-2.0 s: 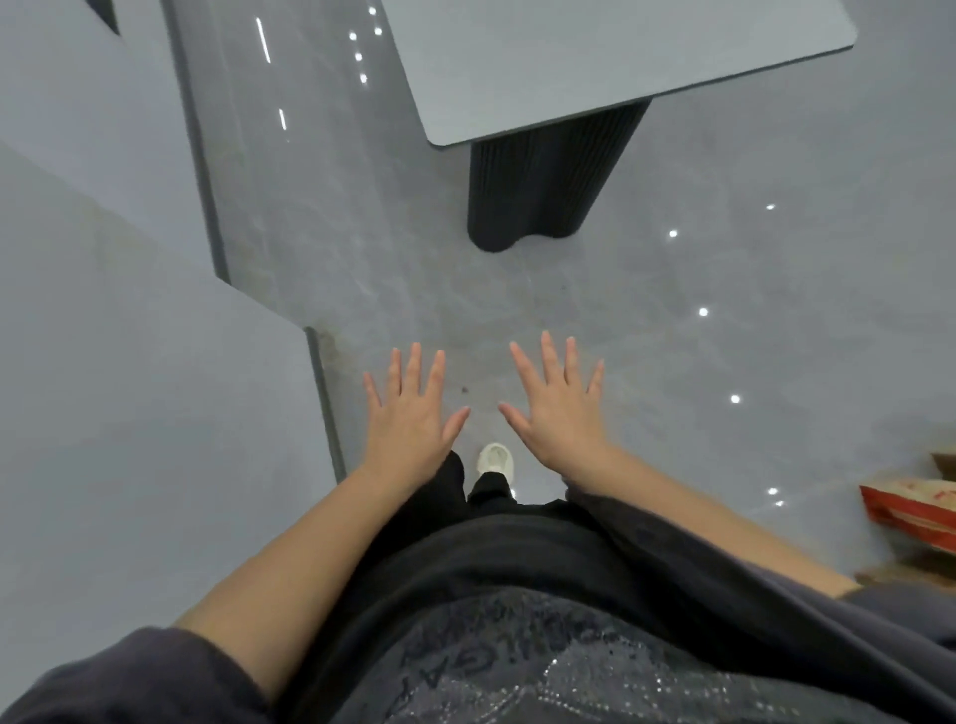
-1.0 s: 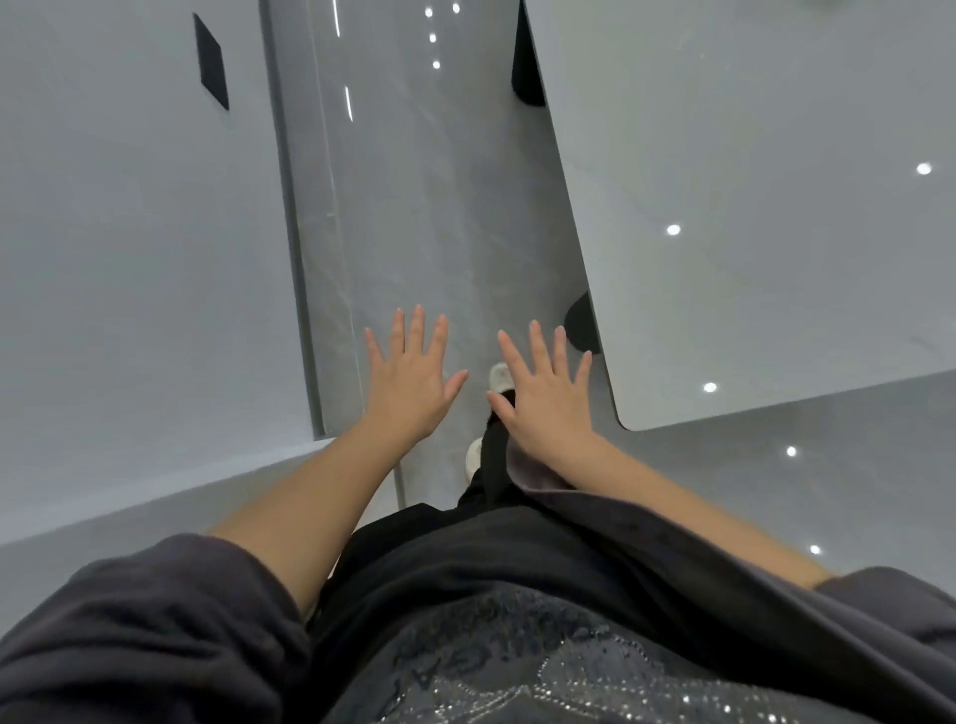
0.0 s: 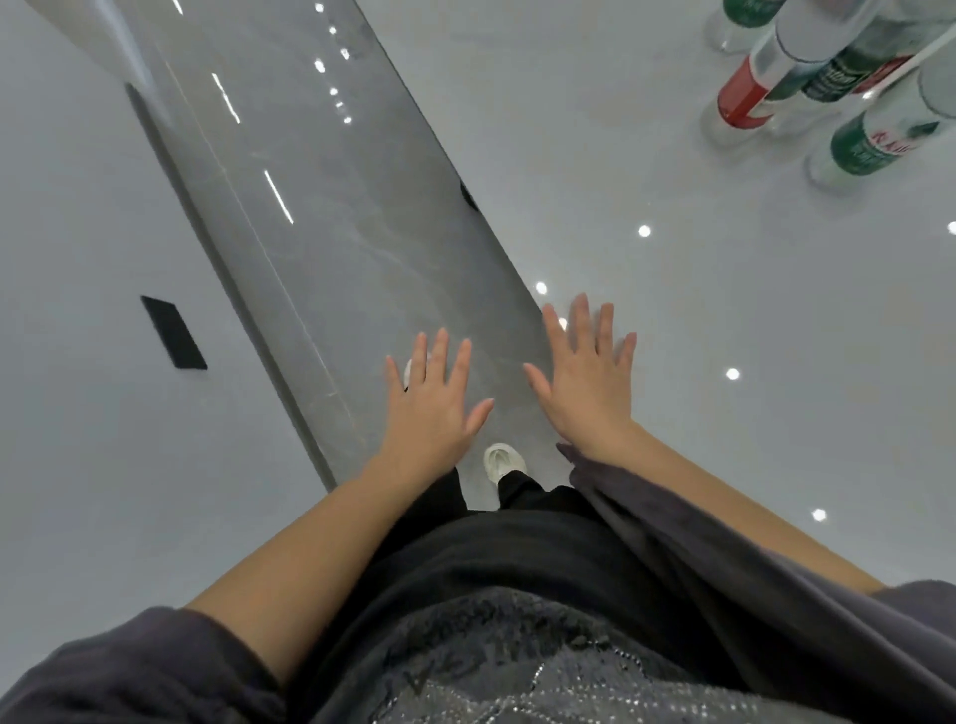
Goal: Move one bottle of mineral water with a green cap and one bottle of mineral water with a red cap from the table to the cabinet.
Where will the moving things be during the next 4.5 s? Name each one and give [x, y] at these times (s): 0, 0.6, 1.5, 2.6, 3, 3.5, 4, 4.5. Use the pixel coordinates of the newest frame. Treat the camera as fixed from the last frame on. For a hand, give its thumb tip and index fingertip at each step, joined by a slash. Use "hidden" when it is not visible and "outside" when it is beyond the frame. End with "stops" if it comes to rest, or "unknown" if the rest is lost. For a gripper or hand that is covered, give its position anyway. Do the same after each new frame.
red-capped water bottle with red label: [774, 72] [774, 72] [795, 94] [660, 203] [489, 383] outside hidden hidden
green-capped water bottle with green label: [745, 18] [745, 18] [745, 18] [664, 157] [551, 307] outside hidden hidden
left hand: [491, 393]/[461, 337] [577, 203]/[591, 148] [675, 45]/outside [620, 144]/[655, 129] [492, 290]/[527, 286] [333, 612]/[369, 659] unknown
right hand: [530, 363]/[553, 307] [642, 219]/[704, 195] [728, 65]/[761, 110] [619, 169]/[629, 199] [471, 326]/[477, 351] [301, 647]/outside unknown

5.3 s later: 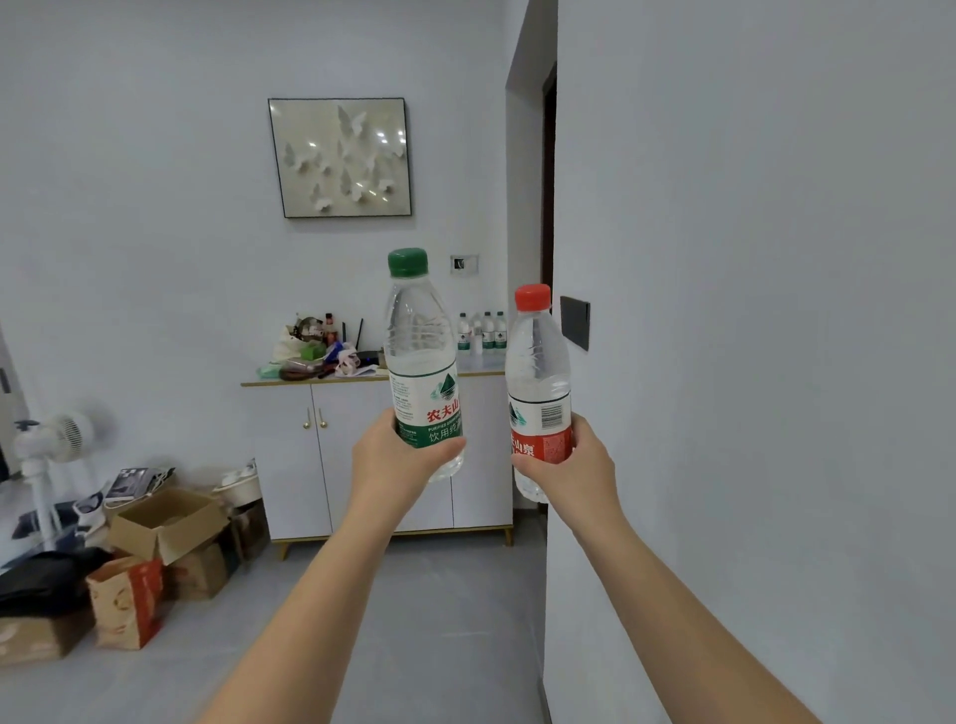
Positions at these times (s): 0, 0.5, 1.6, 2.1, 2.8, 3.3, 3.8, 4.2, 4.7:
red-capped water bottle with red label: [538, 391] [518, 354] [478, 329] [484, 324] [492, 326] [496, 342] stops
green-capped water bottle with green label: [423, 363] [440, 343] [427, 317] [442, 319] [460, 324] [468, 338] [476, 344] [483, 343] [488, 339]
left hand: [463, 439]/[430, 409] [468, 394]/[444, 377] [442, 345]/[429, 338] [454, 341]/[442, 335] [468, 341]/[460, 337] [473, 352]/[466, 348] [482, 357]/[475, 353] [488, 357]/[482, 352] [493, 352]/[485, 348]
right hand: [510, 456]/[544, 411] [498, 397]/[522, 369] [465, 354]/[478, 340] [471, 344]/[486, 333] [482, 341]/[495, 333] [485, 355]/[497, 349] [491, 357]/[501, 351] [495, 354]/[505, 348] [497, 353]/[506, 349]

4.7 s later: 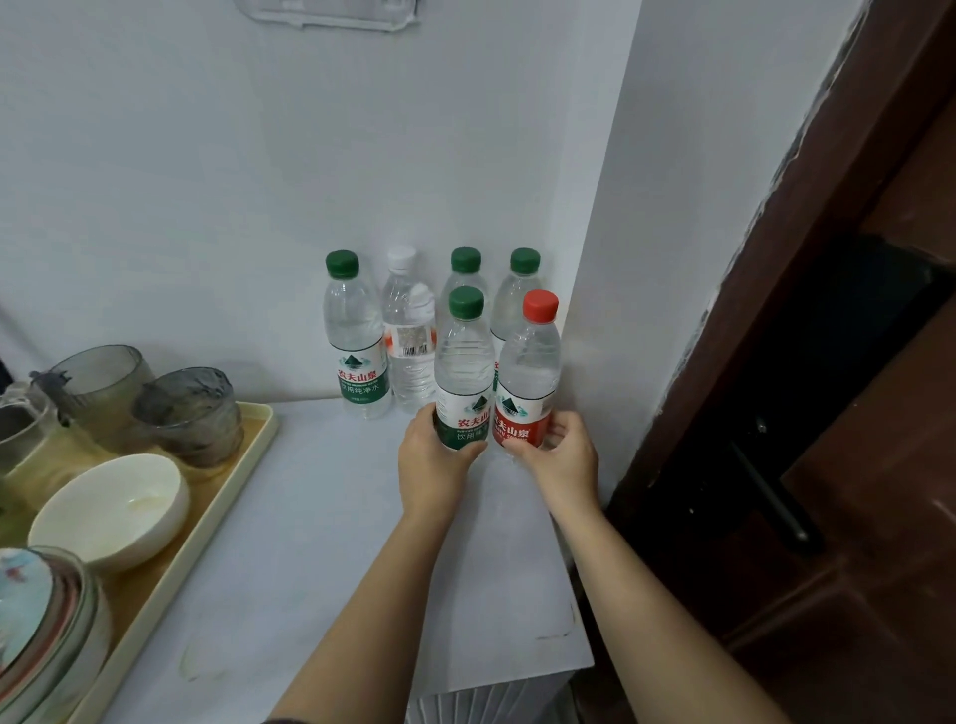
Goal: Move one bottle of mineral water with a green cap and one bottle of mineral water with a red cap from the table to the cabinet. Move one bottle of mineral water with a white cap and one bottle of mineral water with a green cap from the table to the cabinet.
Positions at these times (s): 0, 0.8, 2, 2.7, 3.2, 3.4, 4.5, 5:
left hand: [485, 443]/[451, 410] [489, 430]/[456, 394] outside unknown
right hand: [504, 445]/[538, 423] [510, 429]/[541, 424] outside unknown

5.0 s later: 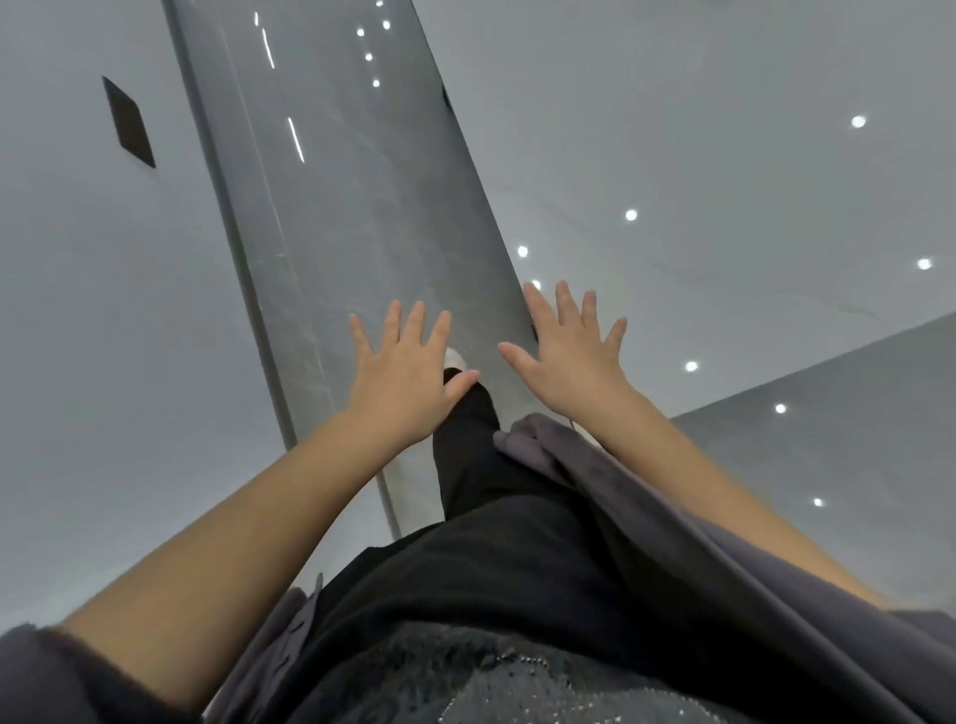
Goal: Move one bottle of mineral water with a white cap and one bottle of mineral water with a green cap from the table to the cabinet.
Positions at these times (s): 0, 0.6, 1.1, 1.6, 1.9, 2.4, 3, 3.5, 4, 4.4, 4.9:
white-capped C'estbon water bottle: hidden outside outside outside outside outside [436, 68] [256, 194] outside hidden hidden
green-capped water bottle with green label: hidden outside outside outside outside outside [398, 83] [128, 210] outside hidden hidden
left hand: [474, 361]/[442, 302] [436, 80]/[424, 38] outside outside outside outside [394, 57]/[433, 68] [213, 156]/[258, 180] outside unknown
right hand: [503, 339]/[534, 277] [481, 94]/[524, 64] outside outside outside outside [382, 80]/[410, 93] [201, 180]/[207, 221] outside unknown

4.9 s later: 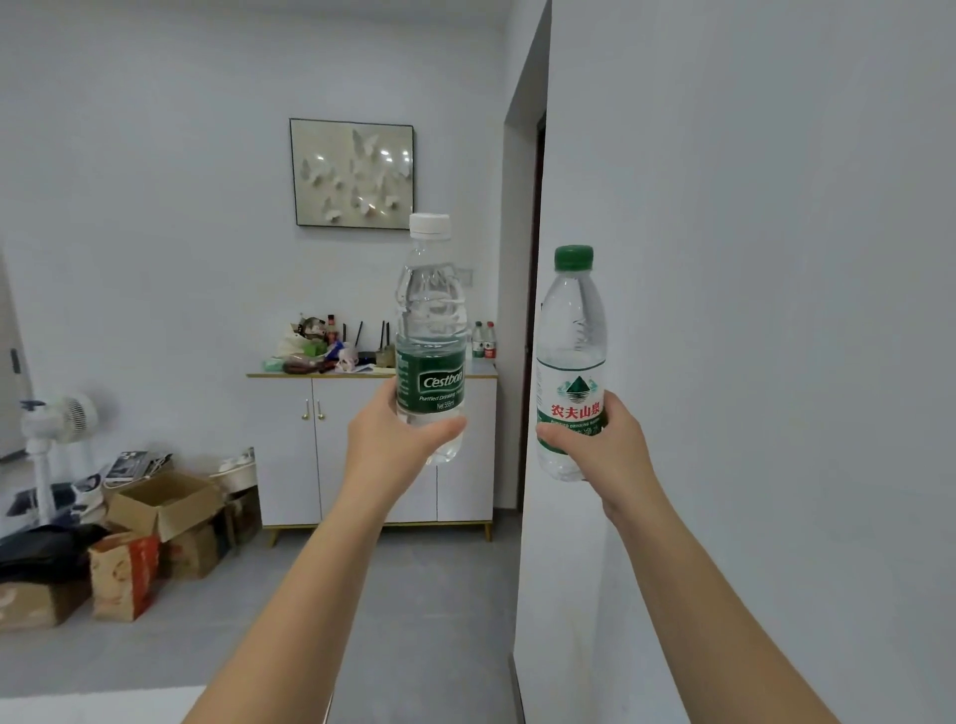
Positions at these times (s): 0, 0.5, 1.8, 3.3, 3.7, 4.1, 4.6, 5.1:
white-capped C'estbon water bottle: [430, 336] [416, 320] [423, 309] [436, 311] [445, 318] [451, 333] [453, 355] [454, 360]
green-capped water bottle with green label: [571, 363] [536, 344] [501, 325] [483, 316] [483, 323] [480, 338] [473, 357] [474, 358]
left hand: [465, 420]/[431, 380] [445, 388]/[417, 355] [440, 343]/[422, 326] [449, 326]/[440, 317] [456, 331]/[445, 324] [458, 342]/[451, 334] [457, 359]/[451, 352] [459, 360]/[452, 355]
right hand: [539, 430]/[563, 397] [499, 399]/[525, 367] [480, 347]/[495, 333] [468, 328]/[477, 318] [470, 334]/[479, 325] [467, 344]/[477, 338] [463, 359]/[470, 354] [462, 359]/[470, 354]

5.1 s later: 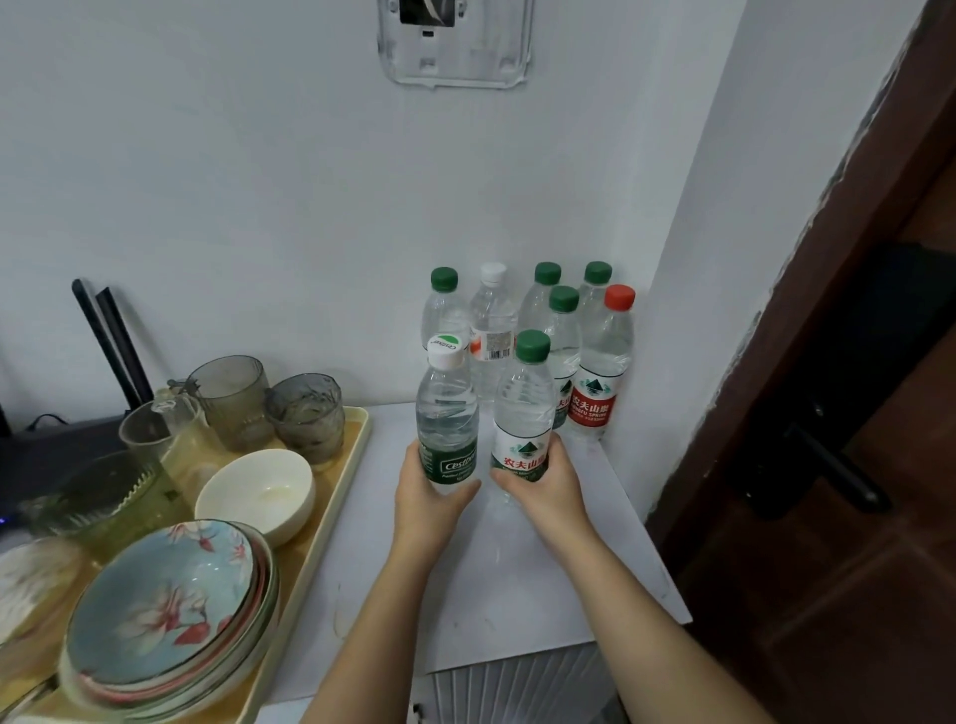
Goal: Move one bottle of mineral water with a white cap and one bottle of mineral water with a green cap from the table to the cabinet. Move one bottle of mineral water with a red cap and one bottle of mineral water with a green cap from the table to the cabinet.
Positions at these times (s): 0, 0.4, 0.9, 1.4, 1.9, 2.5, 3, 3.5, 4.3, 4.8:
white-capped C'estbon water bottle: [447, 418] [446, 405] [446, 373] [458, 371] [441, 369] [432, 381] [432, 381] [432, 381] hidden hidden
green-capped water bottle with green label: [524, 413] [515, 402] [501, 374] [511, 370] [489, 373] [489, 373] [489, 373] [489, 373] hidden hidden
left hand: [477, 484]/[442, 444] [468, 476]/[434, 441] [465, 436]/[443, 409] [483, 431]/[451, 399] [475, 422]/[446, 386] [473, 472]/[397, 434] [565, 680]/[471, 620] outside outside unknown
right hand: [491, 474]/[518, 435] [500, 469]/[531, 436] [492, 430]/[525, 426] [512, 422]/[542, 426] [528, 416]/[618, 400] [556, 463]/[605, 412] [587, 646]/[588, 550] outside outside unknown

